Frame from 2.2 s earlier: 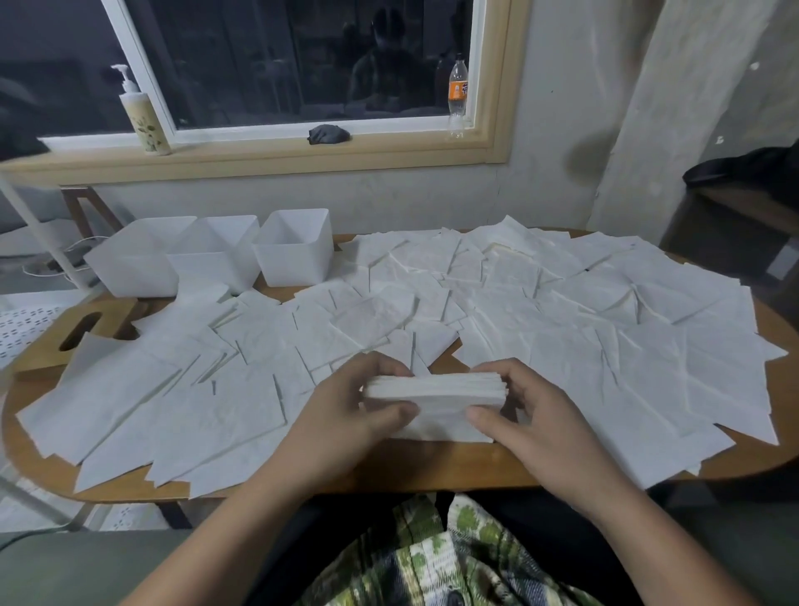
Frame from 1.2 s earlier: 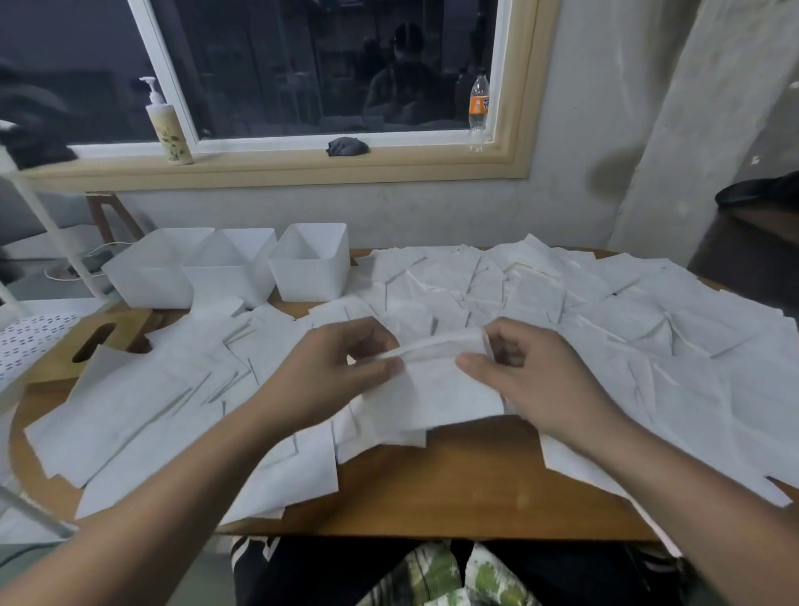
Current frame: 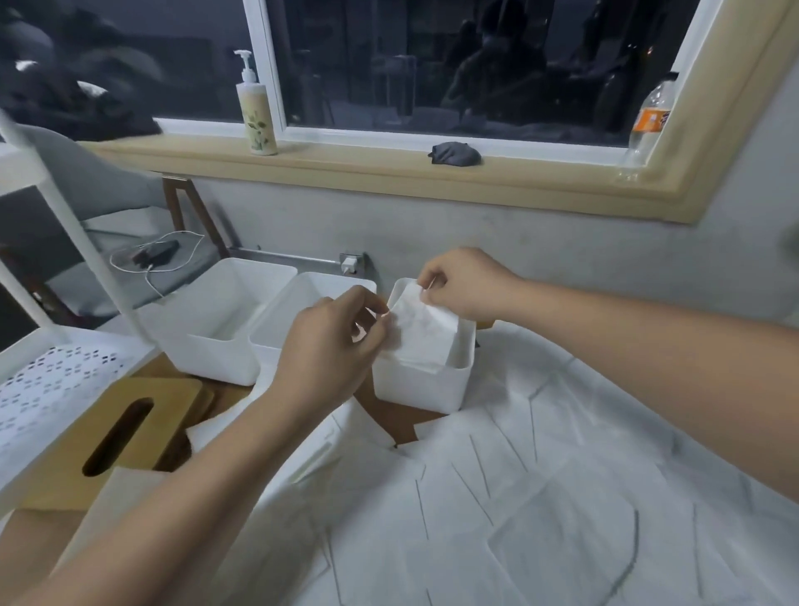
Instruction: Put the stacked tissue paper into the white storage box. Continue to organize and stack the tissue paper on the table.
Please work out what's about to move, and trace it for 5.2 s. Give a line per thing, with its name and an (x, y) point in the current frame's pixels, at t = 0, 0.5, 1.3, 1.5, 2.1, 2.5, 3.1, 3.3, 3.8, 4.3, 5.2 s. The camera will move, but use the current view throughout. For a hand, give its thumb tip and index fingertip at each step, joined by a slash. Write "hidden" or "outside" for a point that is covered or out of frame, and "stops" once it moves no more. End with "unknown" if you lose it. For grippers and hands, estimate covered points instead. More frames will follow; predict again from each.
thick stack of white tissues: (421, 332) (426, 341) (445, 373) (445, 373) hidden hidden hidden hidden hidden hidden hidden
left hand: (386, 319)/(383, 320) (391, 317)/(392, 324) (463, 499)/(471, 496) outside outside outside outside outside outside outside outside
right hand: (427, 292)/(422, 290) (430, 306)/(417, 303) (559, 484)/(535, 477) outside outside outside outside outside outside outside outside

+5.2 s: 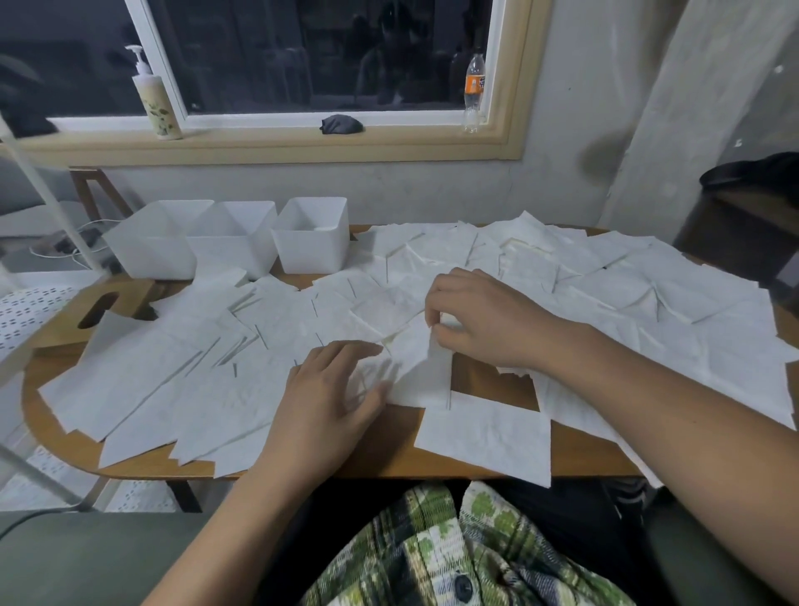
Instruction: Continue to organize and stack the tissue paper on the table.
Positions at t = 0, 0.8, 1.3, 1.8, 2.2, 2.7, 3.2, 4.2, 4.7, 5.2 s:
white folded tissue: (421, 362) (446, 328) (438, 354) (488, 407) (501, 434) stops
white folded tissue: hidden hidden hidden hidden hidden (428, 370) (416, 369) (454, 353) (489, 349) (481, 395)
left hand: (387, 379)/(382, 354) (393, 335)/(415, 330) (414, 320)/(430, 326) (437, 334)/(447, 342) (449, 376)/(450, 380) (446, 343)/(440, 344) (442, 338)/(430, 339) (452, 323)/(461, 297) (461, 372)/(448, 345) (429, 373)/(414, 377)
right hand: (435, 328)/(435, 331) (486, 315)/(469, 313) (456, 338)/(439, 322) (524, 374)/(516, 366) (528, 405)/(523, 391) (509, 431)/(500, 418) (495, 450)/(481, 427) (485, 335)/(490, 299) (523, 315)/(539, 333) (528, 376)/(535, 375)

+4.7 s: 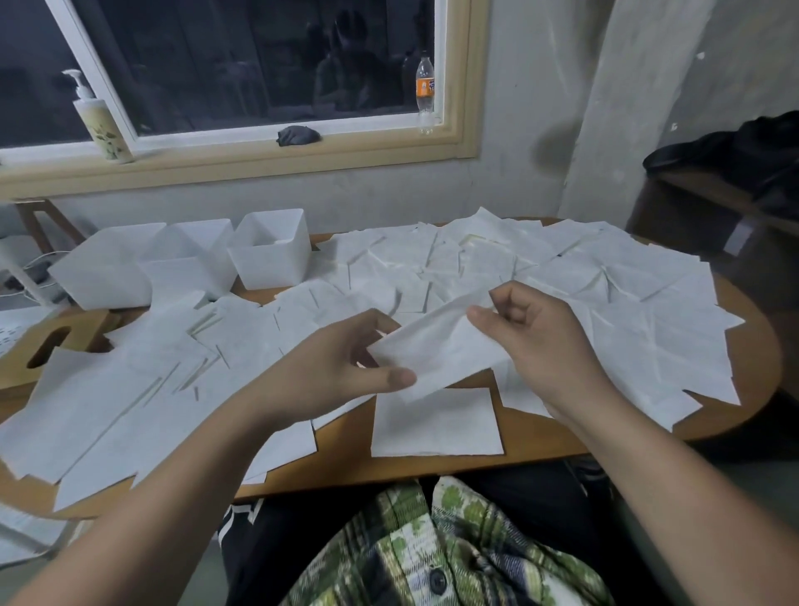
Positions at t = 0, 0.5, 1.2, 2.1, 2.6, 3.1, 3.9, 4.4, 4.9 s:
white folded tissue: (439, 346) (439, 392) (435, 421) (452, 422) (452, 422) (452, 422) hidden hidden hidden
white folded tissue: hidden hidden (606, 412) (607, 410) (631, 390) (481, 402) (432, 422) (437, 434) (447, 441)
left hand: (414, 372)/(403, 347) (387, 376)/(373, 381) (391, 400)/(380, 381) (433, 430)/(438, 423) (438, 425)/(439, 417) (450, 429)/(434, 400) (378, 375)/(371, 394) (384, 397)/(379, 399) (387, 394)/(389, 381)
right hand: (470, 310)/(483, 326) (482, 369)/(489, 367) (476, 404)/(478, 382) (603, 473)/(591, 441) (613, 383)/(612, 383) (506, 346)/(505, 346) (484, 418)/(498, 404) (485, 427)/(493, 401) (544, 433)/(540, 415)

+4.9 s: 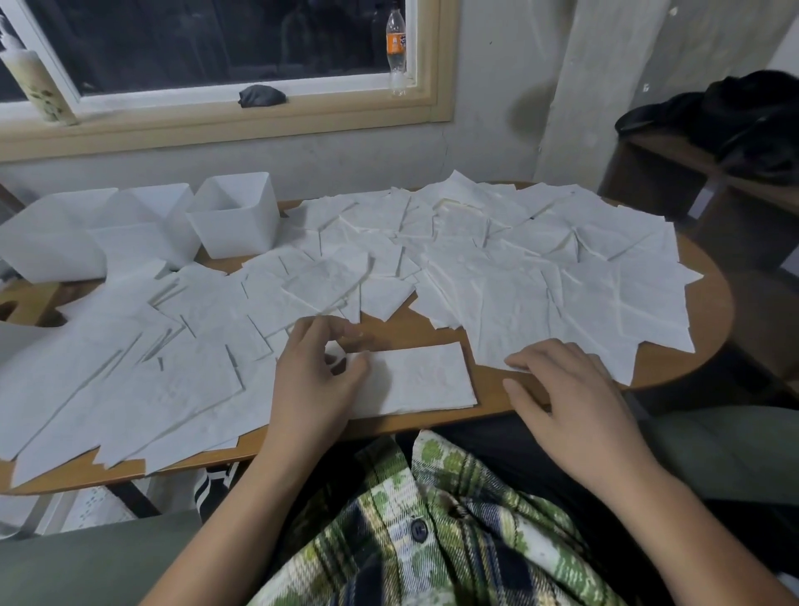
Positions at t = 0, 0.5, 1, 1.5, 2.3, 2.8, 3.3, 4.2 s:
white folded tissue: (513, 325) (528, 361) (506, 350) (421, 349) (407, 377) stops
white folded tissue: hidden hidden hidden hidden (519, 311) (514, 314) (522, 329) (502, 310)
left hand: (360, 355)/(361, 341) (373, 360)/(378, 348) (384, 356)/(379, 334) (373, 345)/(366, 318) (358, 361)/(348, 331) (357, 361)/(359, 335) (360, 362)/(365, 342) (360, 358)/(368, 344)
right hand: (515, 385)/(511, 369) (541, 416)/(534, 407) (519, 351)/(519, 357) (476, 337)/(479, 343) (450, 368)/(463, 341) (493, 374)/(494, 368) (526, 392)/(525, 362) (540, 334)/(537, 335)

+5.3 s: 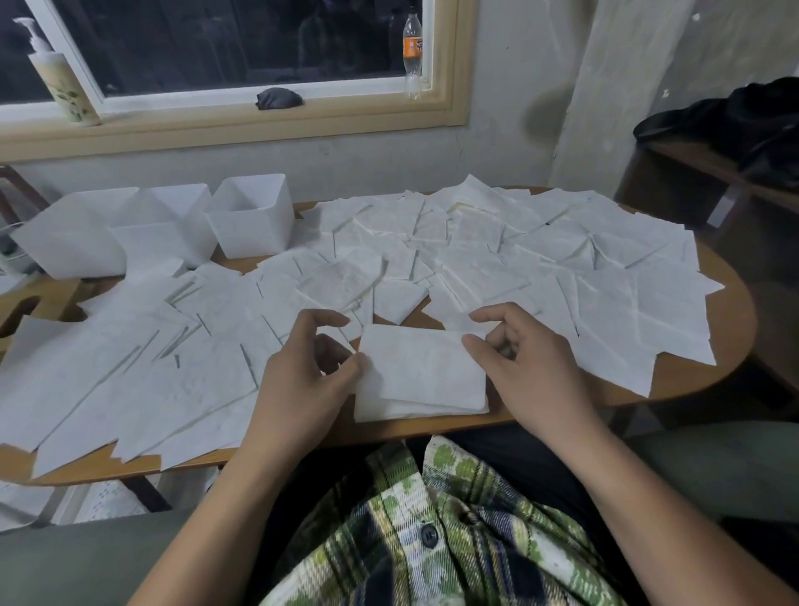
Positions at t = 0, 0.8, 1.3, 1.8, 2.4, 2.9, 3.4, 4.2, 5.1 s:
white folded tissue: (422, 366) (424, 388) (424, 388) (424, 388) (424, 388) hidden hidden hidden hidden
white folded tissue: (481, 327) (481, 327) (512, 356) (516, 354) (418, 358) (420, 368) (422, 382) (425, 388) (425, 388)
white folded tissue: hidden hidden hidden hidden hidden (546, 315) (546, 315) (541, 332) (546, 348)
left hand: (361, 353)/(347, 326) (364, 386)/(365, 366) (383, 383)/(390, 369) (382, 376)/(386, 366) (382, 354)/(376, 335) (367, 355)/(362, 332) (374, 375)/(367, 338) (369, 369)/(368, 354) (370, 371)/(367, 364)
right hand: (470, 338)/(473, 320) (486, 354)/(487, 340) (520, 424)/(522, 396) (549, 387)/(553, 395) (471, 355)/(479, 361) (468, 351)/(482, 351) (472, 365)/(484, 348) (531, 401)/(526, 382) (563, 385)/(561, 379)

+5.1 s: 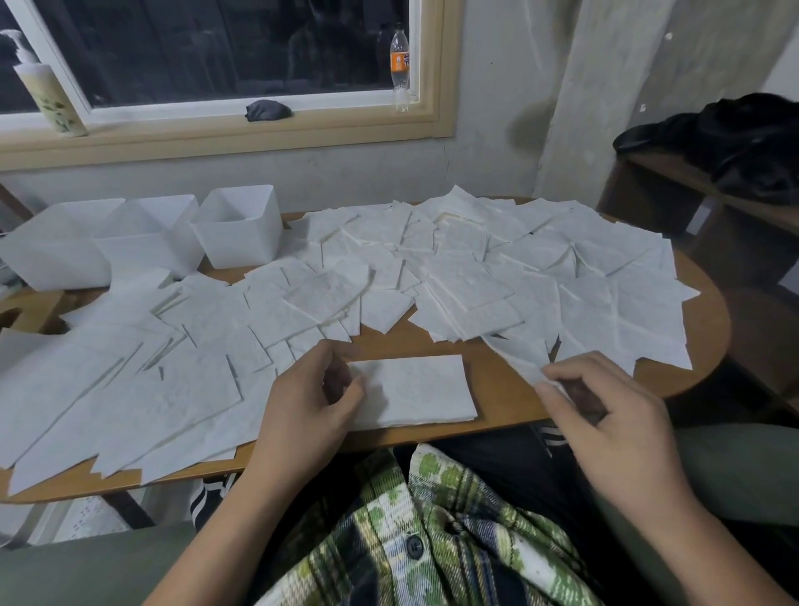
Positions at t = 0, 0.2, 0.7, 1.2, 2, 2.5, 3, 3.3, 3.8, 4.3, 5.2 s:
white folded tissue: (524, 355) (522, 352) (400, 362) (400, 380) (409, 394) (409, 394) (409, 394) (409, 394) (409, 394) hidden hidden
white folded tissue: (592, 335) (592, 335) (592, 335) (592, 335) (586, 348) (546, 371) (532, 356) (463, 348) (401, 366) (406, 385) (408, 386)
left hand: (356, 380)/(352, 373) (358, 381)/(356, 373) (366, 366)/(361, 374) (350, 366)/(348, 351) (357, 384)/(353, 367) (361, 382)/(353, 375) (358, 382)/(353, 373) (361, 375)/(359, 358) (360, 371)/(358, 364) (359, 372)/(348, 348) (356, 376)/(355, 358)
right hand: (544, 391)/(542, 386) (537, 360)/(540, 357) (466, 353)/(473, 351) (457, 359)/(468, 343) (559, 384)/(557, 364) (521, 433)/(519, 396) (527, 369)/(526, 364) (477, 344)/(477, 336) (447, 341)/(455, 332) (451, 365)/(466, 324) (581, 372)/(587, 350)

